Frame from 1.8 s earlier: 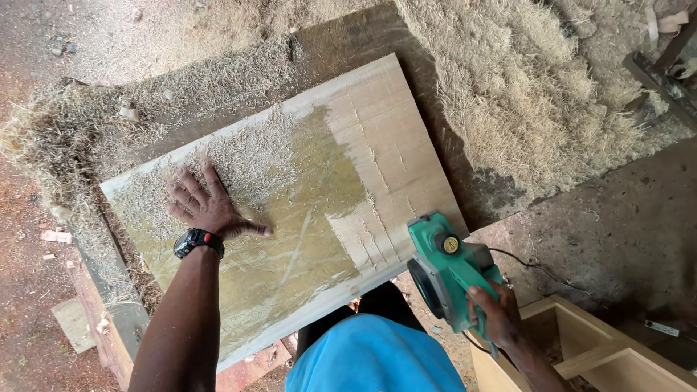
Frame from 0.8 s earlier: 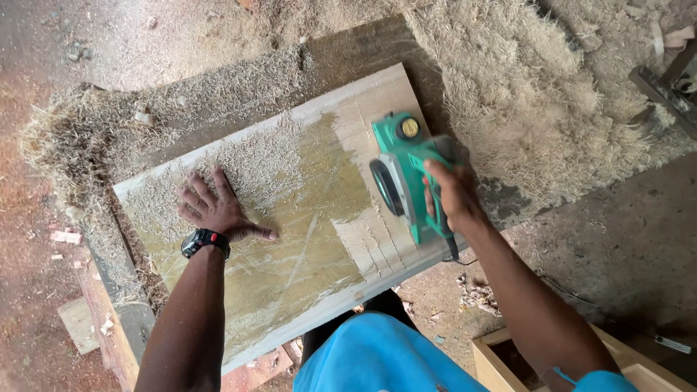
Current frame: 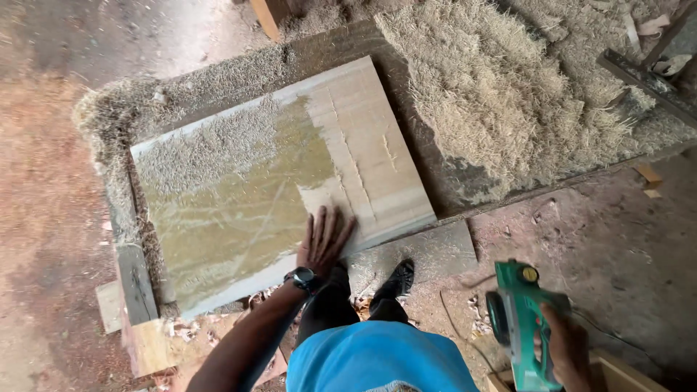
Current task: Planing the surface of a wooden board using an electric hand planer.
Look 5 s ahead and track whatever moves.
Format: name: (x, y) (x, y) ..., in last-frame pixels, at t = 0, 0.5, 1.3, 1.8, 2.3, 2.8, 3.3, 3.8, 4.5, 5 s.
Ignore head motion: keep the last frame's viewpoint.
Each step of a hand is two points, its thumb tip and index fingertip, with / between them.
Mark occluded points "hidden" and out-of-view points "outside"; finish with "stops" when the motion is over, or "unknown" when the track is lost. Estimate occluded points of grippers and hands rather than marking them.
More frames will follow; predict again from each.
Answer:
green electric hand planer: (527, 324) (520, 309) (510, 316) (506, 319) (454, 291) (443, 282) (432, 257) (420, 224) (404, 270) (377, 235)
wide wooden board: (278, 183) (220, 194) (217, 185) (265, 191) (278, 201) (279, 191) stops
left hand: (334, 250)/(349, 217) (212, 253)/(249, 207) (202, 235)/(244, 179) (279, 258)/(307, 217) (332, 269)/(323, 229) (297, 222)/(274, 198) (296, 222)/(274, 198) (299, 225)/(276, 200) (285, 217)/(269, 197) (257, 208)/(233, 187)
right hand: (542, 303)/(538, 321) (520, 308)/(519, 298) (521, 303)/(514, 316) (519, 310)/(509, 324) (474, 308)/(465, 319) (458, 297)/(453, 308) (445, 264)/(442, 280) (433, 221)/(430, 239) (414, 284)/(416, 303) (389, 238)/(388, 258)

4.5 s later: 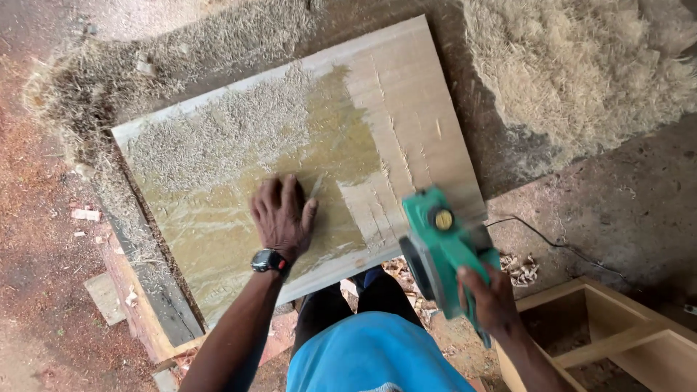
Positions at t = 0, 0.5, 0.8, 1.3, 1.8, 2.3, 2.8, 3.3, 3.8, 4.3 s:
green electric hand planer: (449, 255) (421, 220) (392, 135) (368, 87) (422, 282) (387, 197) (335, 76) (379, 183) (412, 263) (384, 209)
left hand: (311, 202)/(290, 178) (276, 191)/(244, 167) (277, 191)/(246, 167) (278, 192)/(247, 168) (275, 185)/(244, 162) (278, 186)/(247, 163) (282, 189)/(253, 166) (279, 185)/(249, 163) stops
right hand: (463, 271)/(462, 286) (437, 226)/(433, 244) (407, 125)/(408, 148) (383, 58)/(387, 88) (438, 301)/(434, 312) (399, 204)/(400, 223) (344, 47)/(351, 76) (394, 177)/(395, 198) (426, 282)/(424, 296) (397, 213)/(397, 232)

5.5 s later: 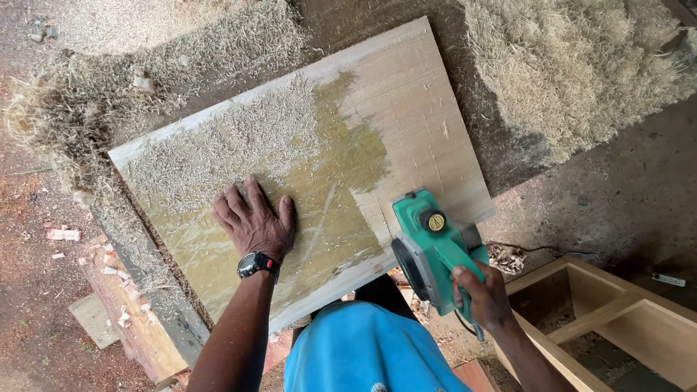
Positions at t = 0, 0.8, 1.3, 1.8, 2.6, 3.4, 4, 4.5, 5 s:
green electric hand planer: (438, 255) (390, 166) (354, 102) (396, 151) (442, 222) (373, 83) (427, 221) (421, 234) (366, 116)
right hand: (459, 271)/(454, 282) (407, 165)/(407, 184) (367, 81)/(373, 108) (416, 144)/(417, 164) (465, 234)/(462, 247) (386, 53)/(390, 81) (447, 232)/(445, 244) (442, 245)/(438, 258) (382, 94)/(385, 120)

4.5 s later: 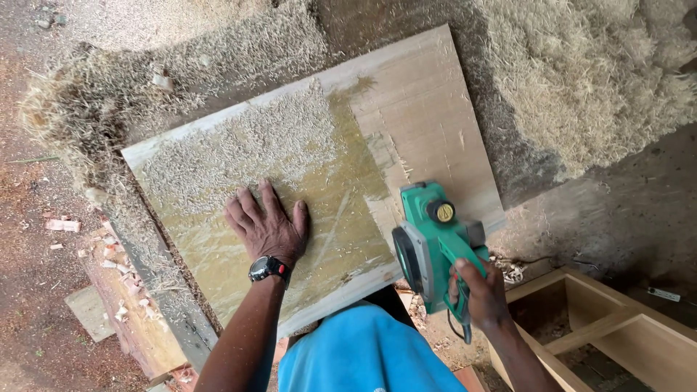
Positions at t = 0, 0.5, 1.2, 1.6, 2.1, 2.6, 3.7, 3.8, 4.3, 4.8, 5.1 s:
green electric hand planer: (439, 248) (394, 128) (412, 240) (425, 303) (374, 223) (379, 223) (364, 193) (357, 178) (437, 303) (406, 238) (371, 171)
left hand: (300, 205)/(262, 182) (302, 208)/(267, 185) (298, 206)/(259, 182) (261, 203)/(227, 182) stops
right hand: (461, 262)/(455, 274) (412, 108)/(412, 134) (432, 243)/(431, 255) (445, 326)/(440, 333) (389, 216)/(391, 234) (393, 220)/(395, 238) (374, 178)/(377, 200) (369, 165)/(374, 188) (457, 325)/(450, 329) (423, 245)/(420, 260) (385, 156)/(387, 179)

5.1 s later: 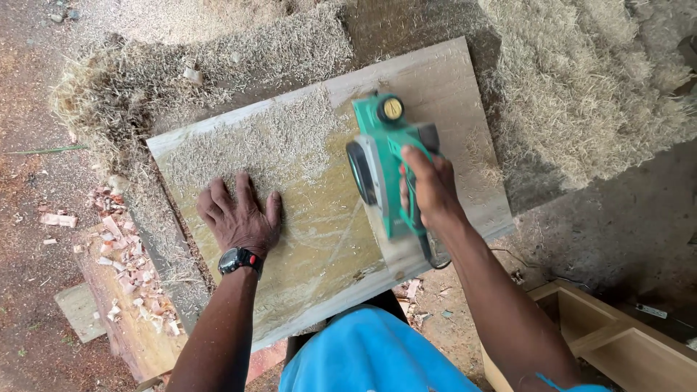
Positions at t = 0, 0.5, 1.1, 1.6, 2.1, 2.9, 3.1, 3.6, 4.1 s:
green electric hand planer: (391, 163) (436, 270) (424, 244) (392, 158) (431, 299) (380, 174) (421, 239) (433, 250) (392, 150)
right hand: (406, 148)/(406, 173) (456, 286)/(451, 302) (444, 258)/(441, 272) (408, 146)/(408, 169) (447, 319)/(443, 329) (395, 162)/(396, 184) (439, 246)/(438, 263) (453, 264)/(448, 277) (405, 133)/(406, 157)

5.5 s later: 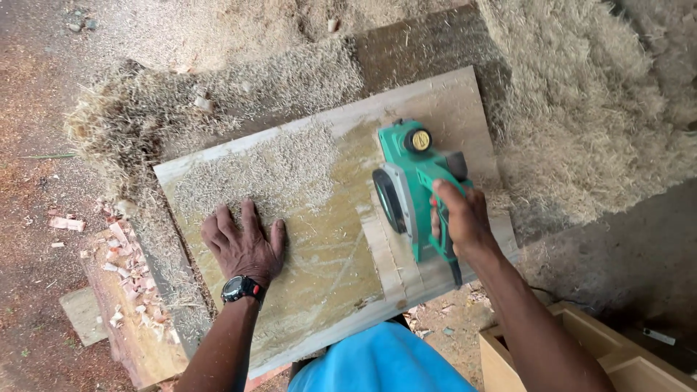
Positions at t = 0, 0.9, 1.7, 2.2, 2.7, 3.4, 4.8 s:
green electric hand planer: (419, 188) (444, 296) (373, 150) (429, 232) (430, 230) (407, 147) (419, 152)
right hand: (438, 183)/(436, 204) (464, 308)/(459, 319) (386, 126)/(391, 150) (449, 235)/(446, 249) (449, 231)/(445, 248) (424, 124)/(424, 150) (439, 130)/(437, 156)

